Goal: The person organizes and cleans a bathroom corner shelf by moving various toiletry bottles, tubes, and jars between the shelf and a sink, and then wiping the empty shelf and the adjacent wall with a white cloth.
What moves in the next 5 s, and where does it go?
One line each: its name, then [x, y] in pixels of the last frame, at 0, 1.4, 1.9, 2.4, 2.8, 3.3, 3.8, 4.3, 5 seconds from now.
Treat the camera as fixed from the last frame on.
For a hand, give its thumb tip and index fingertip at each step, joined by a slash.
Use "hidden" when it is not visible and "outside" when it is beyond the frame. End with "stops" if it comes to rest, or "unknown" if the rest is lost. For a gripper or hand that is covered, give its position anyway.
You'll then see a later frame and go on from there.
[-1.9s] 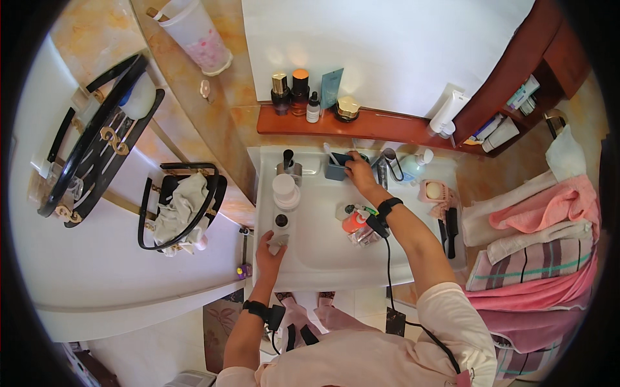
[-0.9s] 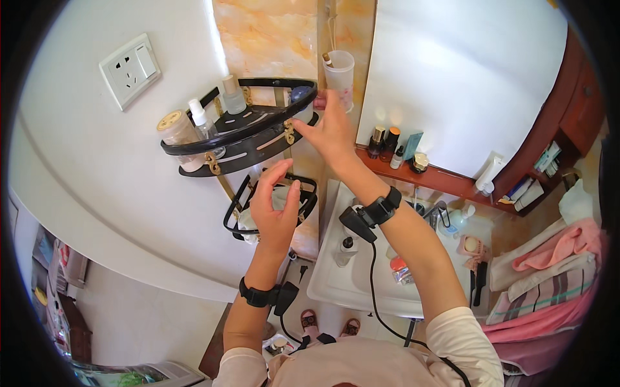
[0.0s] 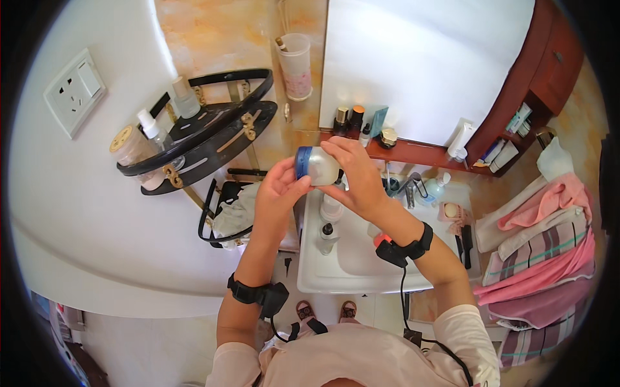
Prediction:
translucent jar with blue lid: [317, 165] [409, 143] stops
clear jar with yellow lid: [137, 155] [137, 155] [144, 153] [130, 128] [148, 187] [301, 272] [323, 268] [346, 266] hidden
clear spray bottle with white top: [157, 135] [157, 135] [160, 128] [170, 108] [264, 76] [358, 203] [350, 226] [359, 232] hidden
left hand: [305, 179]/[301, 157] [164, 183]/[146, 163] [143, 141]/[113, 117] [135, 125]/[105, 99] [136, 215]/[81, 145] [308, 284]/[301, 256] [328, 275]/[320, 261] [349, 273]/[345, 255] [371, 257]/[374, 241]
right hand: [322, 185]/[326, 144] [411, 120]/[414, 106] [165, 128]/[169, 107] [165, 121]/[176, 104] [270, 78]/[267, 58] [356, 215]/[354, 200] [347, 234]/[349, 223] [357, 237]/[357, 227] [368, 240]/[366, 233]

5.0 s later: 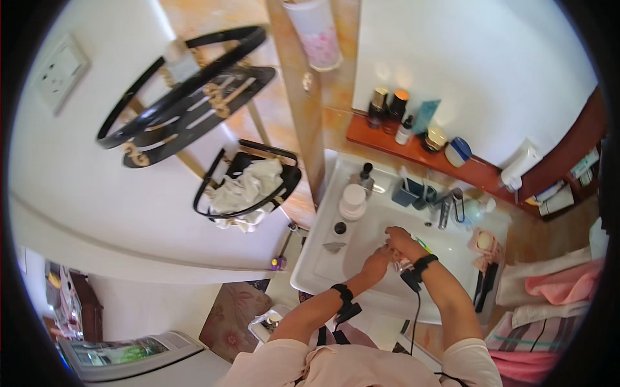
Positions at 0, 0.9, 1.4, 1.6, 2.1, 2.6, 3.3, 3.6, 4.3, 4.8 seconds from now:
frosted dropper bottle: [179, 59] [179, 59] [191, 53] [190, 55] [142, 39] [175, 94] [340, 138] [351, 148] [431, 170] [481, 165]
left hand: [383, 264]/[391, 248] [124, 135]/[119, 120] [129, 140]/[122, 121] [134, 140]/[125, 118] [128, 136]/[107, 114] [204, 148]/[169, 88] [344, 172]/[319, 130] [356, 179]/[334, 144] [428, 191]/[418, 158] [435, 203]/[433, 179]
right hand: [386, 243]/[386, 234] [178, 41]/[182, 30] [191, 41]/[189, 36] [188, 47]/[187, 39] [143, 10]/outside [158, 19]/[211, 33] [344, 87]/[368, 109] [356, 108]/[372, 127] [432, 143]/[441, 149] [478, 153]/[486, 153]

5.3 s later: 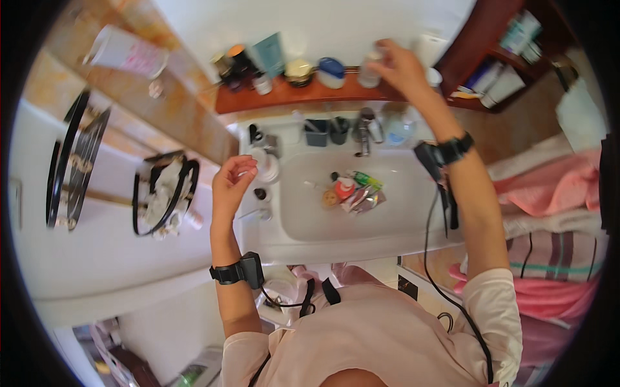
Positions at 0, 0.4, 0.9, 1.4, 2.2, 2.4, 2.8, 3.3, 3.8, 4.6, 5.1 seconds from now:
frosted dropper bottle: [370, 71] [357, 74] stops
white cloth: [165, 196] [165, 196] [179, 191] [144, 212] [96, 150] [74, 188] [158, 116] [91, 211] [95, 226] [68, 186] [62, 230]
left hand: [253, 172]/[250, 159] [169, 215]/[162, 209] [171, 200]/[167, 188] [137, 233]/[123, 214] [95, 236]/[82, 232] [152, 204]/[130, 190] [175, 201]/[177, 193] [111, 248]/[93, 222] [123, 254]/[101, 240] [76, 207]/[60, 194] [83, 229]/[71, 223]
right hand: [370, 65]/[377, 47] [323, 114]/[324, 107] [207, 206]/[207, 198] [148, 206]/[150, 194] [86, 147]/[79, 125] [70, 193]/[63, 173] [135, 84]/[141, 69] [104, 219]/[72, 192] [108, 238]/[81, 227] [80, 191]/[55, 181] [67, 234]/[51, 228]

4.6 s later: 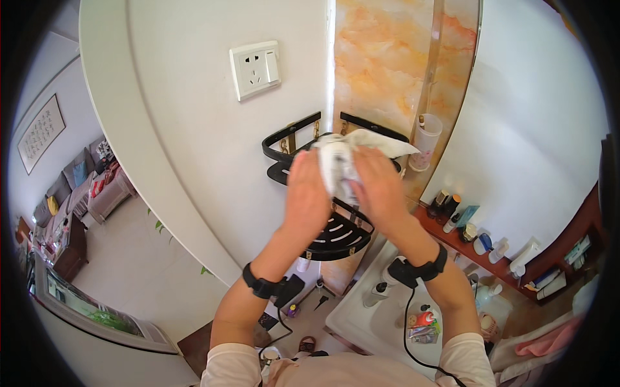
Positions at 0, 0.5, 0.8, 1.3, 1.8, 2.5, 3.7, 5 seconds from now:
white cloth: [341, 163] [270, 162] [293, 196] [277, 186] [293, 186] [301, 218] [351, 197] [405, 183]
left hand: [327, 179]/[329, 156] [285, 187]/[281, 171] [314, 230]/[292, 205] [287, 199]/[279, 171] [286, 202]/[294, 178] [302, 228]/[304, 204] [346, 206]/[362, 181] [327, 162]/[324, 149]
right hand: [353, 180]/[353, 151] [284, 175]/[277, 152] [316, 234]/[306, 206] [374, 166]/[378, 150] [371, 164]/[377, 150] [367, 165]/[375, 152] [378, 157]/[370, 153] [400, 185]/[397, 161]

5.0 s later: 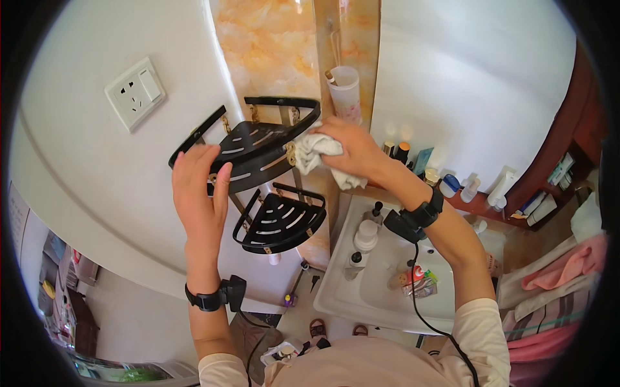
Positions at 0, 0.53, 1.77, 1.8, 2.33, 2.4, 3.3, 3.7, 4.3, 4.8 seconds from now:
white cloth: [322, 155] [308, 162] [302, 151] [302, 149] [274, 134] [278, 133] [238, 133] [240, 134] [246, 140] [272, 133]
left hand: [225, 163]/[217, 151] [232, 161]/[223, 158] [232, 167]/[223, 154] [231, 167]/[223, 154] [280, 161]/[272, 131] [280, 153]/[273, 120] [262, 195]/[255, 176] [202, 159]/[201, 161] [210, 162]/[206, 169] [211, 164]/[209, 167]
right hand: [325, 155]/[314, 131] [319, 161]/[309, 138] [337, 182]/[331, 154] [334, 183]/[327, 156] [309, 154]/[296, 137] [315, 158]/[303, 138] [275, 146]/[259, 133] [328, 149]/[310, 131] [265, 147]/[247, 133] [304, 133]/[295, 130]

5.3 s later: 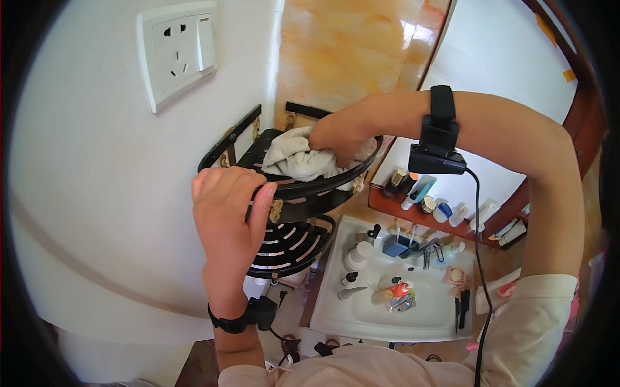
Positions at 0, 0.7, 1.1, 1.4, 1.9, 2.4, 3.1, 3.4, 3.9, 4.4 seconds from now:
white cloth: [302, 155] [287, 170] [295, 148] [294, 145] [282, 142] [268, 138] [257, 136] [261, 136] stops
left hand: [270, 183]/[259, 186] [263, 191]/[255, 178] [298, 234]/[297, 222] [326, 199]/[330, 171] [318, 174]/[335, 159] [293, 162]/[304, 141] [269, 157]/[269, 132] [276, 157]/[277, 138] [278, 152]/[278, 148] [289, 167]/[295, 133]
right hand: [346, 167]/[326, 158] [309, 174]/[297, 168] [304, 126]/[293, 118] [317, 132]/[311, 114] [315, 132]/[315, 129] [308, 126]/[307, 126] [308, 147]/[302, 147] [305, 153]/[299, 149] [305, 155]/[299, 151] [310, 151]/[303, 146]

